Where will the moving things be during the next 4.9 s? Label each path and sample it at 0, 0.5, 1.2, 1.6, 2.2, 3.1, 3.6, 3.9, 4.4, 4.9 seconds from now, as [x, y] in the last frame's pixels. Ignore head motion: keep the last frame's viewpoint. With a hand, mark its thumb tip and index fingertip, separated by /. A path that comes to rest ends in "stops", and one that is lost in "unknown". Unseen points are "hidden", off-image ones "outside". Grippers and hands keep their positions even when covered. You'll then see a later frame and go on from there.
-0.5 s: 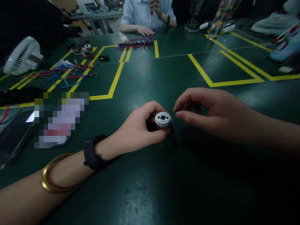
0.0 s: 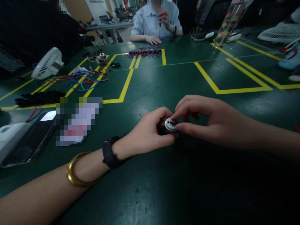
small dark metal bearing: [173, 122] [172, 123] [185, 117] [184, 132] [173, 123] [173, 123] [173, 123] [173, 123] [179, 127] [186, 131]
left hand: [176, 136]/[174, 125] [178, 137]/[177, 124] [177, 137]/[176, 125] [177, 138]/[178, 124] [178, 137]/[179, 124] [176, 137]/[175, 127] [180, 139]/[178, 121] [184, 139]/[173, 122] [181, 137]/[171, 124] [183, 138]/[173, 123]
right hand: [179, 127]/[174, 121] [190, 131]/[188, 131] [187, 122]/[185, 120] [189, 136]/[185, 133] [191, 136]/[186, 125] [180, 126]/[172, 125] [193, 116]/[193, 119] [185, 129]/[182, 126] [176, 125]/[173, 125] [191, 133]/[187, 131]

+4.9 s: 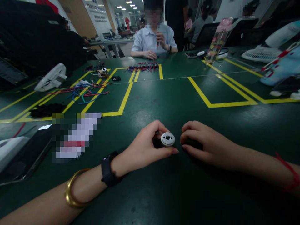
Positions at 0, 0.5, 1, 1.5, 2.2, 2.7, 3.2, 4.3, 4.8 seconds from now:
small dark metal bearing: [181, 144] [183, 146] [178, 132] [168, 137] [168, 137] [168, 137] [177, 136] hidden hidden
left hand: [179, 152]/[170, 137] [175, 153]/[171, 135] [171, 150]/[171, 138] stops
right hand: [186, 146]/[183, 144] [192, 138]/[189, 137] [183, 138]/[180, 137] [177, 134]/[175, 133] [187, 139]/[184, 140] [181, 140]/[177, 138] [181, 141]/[178, 140] [187, 147]/[179, 144] [177, 136]/[173, 136]

